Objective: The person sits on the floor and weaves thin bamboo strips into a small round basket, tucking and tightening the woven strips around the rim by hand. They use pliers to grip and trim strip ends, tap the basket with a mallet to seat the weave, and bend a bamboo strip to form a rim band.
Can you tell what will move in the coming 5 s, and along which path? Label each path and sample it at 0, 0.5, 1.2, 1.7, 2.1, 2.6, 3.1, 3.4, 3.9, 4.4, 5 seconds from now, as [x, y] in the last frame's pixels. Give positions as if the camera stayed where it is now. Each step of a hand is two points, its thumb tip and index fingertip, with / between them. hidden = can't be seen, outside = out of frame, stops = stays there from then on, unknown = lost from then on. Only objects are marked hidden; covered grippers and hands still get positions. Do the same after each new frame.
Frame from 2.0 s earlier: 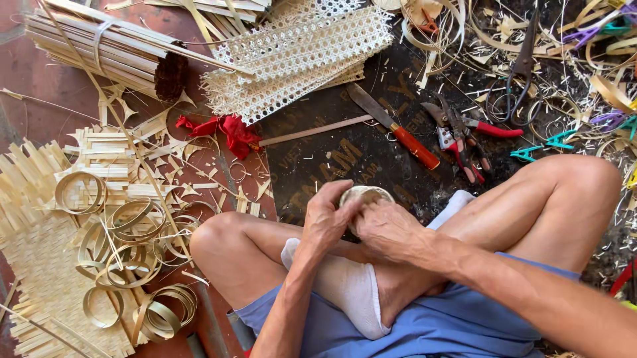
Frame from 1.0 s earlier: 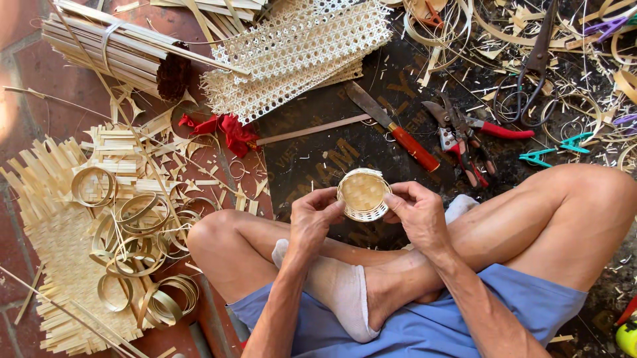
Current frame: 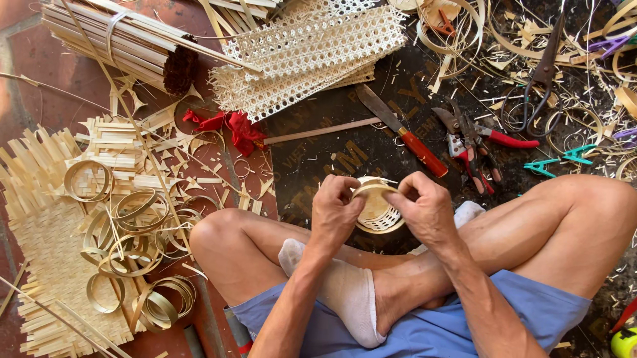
small woven bamboo basket: [377, 207] [383, 203] [386, 215] [380, 213] [379, 214] [382, 209] [393, 207] [397, 202] [388, 215] [370, 225] [370, 218]
bamboo rim band: [375, 192] [409, 138] [351, 124] stops
red-handled pruning shears: [468, 136] [468, 136] [468, 136] [468, 136] [468, 136] [468, 136] [468, 136] [468, 136] [468, 136] [467, 138] [491, 125]
pliers with black and red handles: [474, 148] [474, 148] [474, 148] [474, 148] [474, 148] [474, 148] [474, 148] [474, 148] [474, 148] [471, 132] [505, 126]
left hand: [363, 195]/[356, 187] [361, 188]/[355, 178] [375, 196]/[373, 175] [369, 189]/[374, 178] [370, 190]/[376, 181] [350, 198]/[349, 184] [370, 203]/[375, 190] [370, 202]/[375, 187] [367, 210]/[365, 196] [351, 236]/[338, 214] [347, 214]/[339, 196]
right hand: [389, 195]/[400, 196] [427, 146]/[444, 132] [391, 192]/[391, 172] [388, 190]/[388, 180] [380, 195]/[393, 197] [387, 230]/[394, 196] [385, 238]/[380, 219] [386, 238]/[379, 219] [448, 159]/[448, 151] [450, 141]/[465, 126] [494, 133]/[509, 124]

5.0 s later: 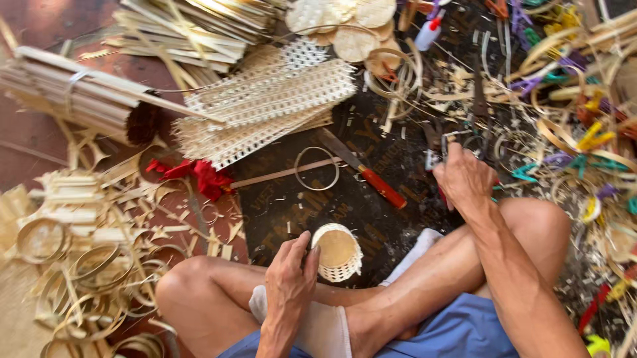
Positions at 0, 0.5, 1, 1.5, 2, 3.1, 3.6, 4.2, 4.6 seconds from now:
small woven bamboo basket: [336, 253] [329, 238] [329, 238] [329, 238] [338, 250] [339, 247] [347, 248] [352, 251] [356, 253]
knife with red wooden handle: [361, 168] [357, 156] [380, 176] stops
gray pipe with red tape: outside outside outside [419, 339] [350, 252] [359, 251] [367, 252] [379, 257] [375, 283]
left hand: [315, 250]/[306, 233] [282, 279]/[267, 265] outside [373, 348]/[375, 302] [320, 249]/[320, 235] [323, 249]/[324, 239] [331, 256]/[336, 228] [346, 283]/[344, 235] [348, 286]/[346, 241]
right hand: [442, 163]/[454, 155] [359, 156]/[363, 137] [369, 156]/[378, 143] [416, 299]/[387, 265] [401, 281]/[383, 264] [407, 287]/[391, 265] [376, 282]/[381, 243] [409, 295]/[400, 282] [385, 344]/[397, 325]

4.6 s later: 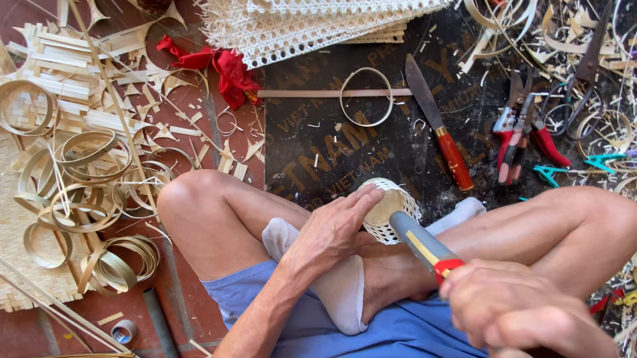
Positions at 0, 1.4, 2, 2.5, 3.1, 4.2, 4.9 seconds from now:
small woven bamboo basket: [388, 210] [388, 232] [393, 229] [388, 228] [389, 229] [374, 227] [385, 228]
gray pipe with red tape: [443, 264] [428, 272] [436, 279] [427, 276] [413, 270] [412, 269] [427, 278]
left hand: [368, 240]/[380, 195] [365, 228]/[367, 206] [370, 236]/[374, 212] [366, 219]/[366, 214] [371, 226]/[369, 220] [356, 219]/[362, 197] [361, 225]/[359, 216]
right hand: [468, 351]/[479, 326] [471, 325]/[463, 323] [486, 325]/[476, 314] [482, 315]/[477, 307] [443, 292]/[443, 285] [452, 316]/[444, 312] [479, 333]/[472, 324]

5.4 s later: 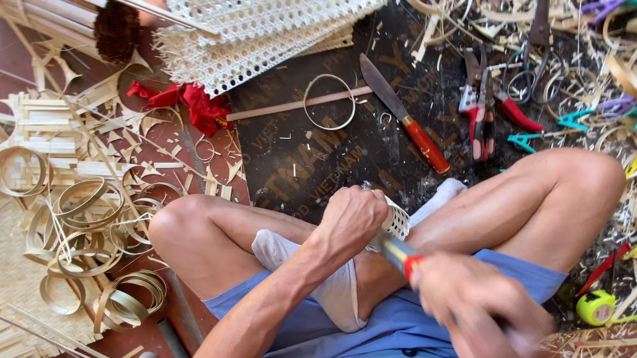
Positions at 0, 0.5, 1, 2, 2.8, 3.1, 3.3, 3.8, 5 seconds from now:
gray pipe with red tape: [411, 265] [409, 250] [406, 255] [411, 258] [407, 261] [389, 254] [413, 252] [403, 251] [385, 252]
left hand: [376, 214]/[369, 213] [357, 219]/[354, 193] [366, 207]/[370, 189] [362, 207]/[360, 201] [364, 209]/[371, 198] [366, 207]/[376, 187] [367, 209]/[377, 189] [361, 204]/[366, 187] [358, 205]/[367, 190]
right hand: [450, 295]/[452, 289] [480, 278]/[464, 273] [465, 288]/[452, 285] [439, 317]/[448, 316] [457, 306]/[463, 297] [432, 309]/[438, 303] [438, 305]/[456, 306] [481, 293]/[466, 282] [440, 285]/[427, 280]

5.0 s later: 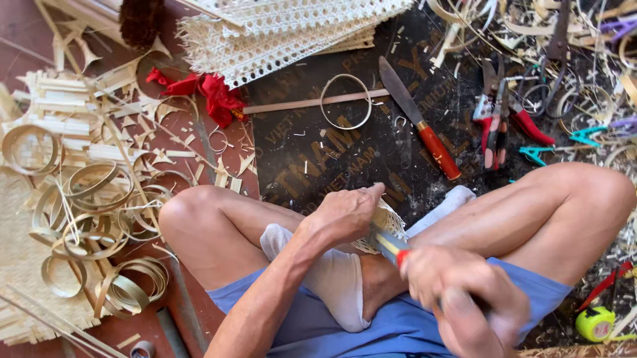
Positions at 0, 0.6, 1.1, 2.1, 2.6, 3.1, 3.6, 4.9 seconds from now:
small woven bamboo basket: [381, 226] [359, 206] [276, 214] [292, 286] [284, 287] [298, 288] [299, 284] [379, 320]
gray pipe with red tape: [402, 258] [510, 146] [391, 148] [433, 89] stops
left hand: [365, 209]/[374, 195] [334, 197]/[346, 176] [276, 186]/[304, 174] [327, 264]/[344, 249] [279, 280]/[265, 256] [295, 271]/[288, 254] [282, 268]/[283, 249] [338, 347]/[329, 323]
right hand: [452, 295]/[440, 289] [545, 231]/[542, 220] [446, 120]/[447, 125] [314, 258]/[303, 238] [315, 258]/[309, 241] [325, 264]/[329, 252] [332, 270]/[323, 239] [449, 315]/[403, 278]

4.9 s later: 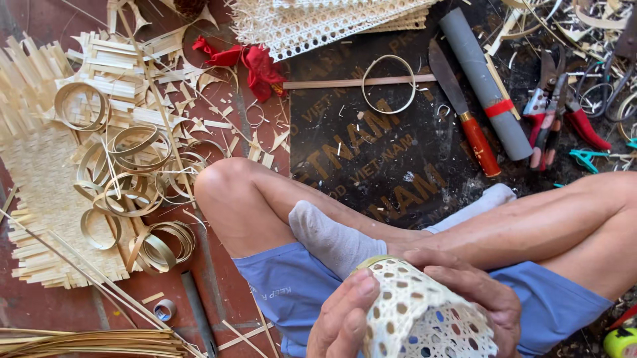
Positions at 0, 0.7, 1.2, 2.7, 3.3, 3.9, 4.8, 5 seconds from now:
small woven bamboo basket: [418, 313] [424, 313] [385, 202] [390, 184] stops
bamboo rim band: [388, 85] [388, 85] [388, 85] [384, 118] [380, 212] [385, 195] [391, 206] [391, 213]
left hand: [363, 336]/[358, 310] [371, 328]/[369, 307] [370, 241]/[350, 181] [326, 145]/[343, 136] [336, 221]/[355, 246] [351, 218]/[365, 246] [333, 221]/[358, 232] [332, 221]/[355, 239]
right hand: [483, 321]/[435, 277] [465, 292]/[425, 268] [406, 198]/[397, 168] [412, 162]/[404, 148] [397, 179]/[409, 165] [391, 154]/[403, 155] [458, 194]/[434, 223] [454, 204]/[437, 239]

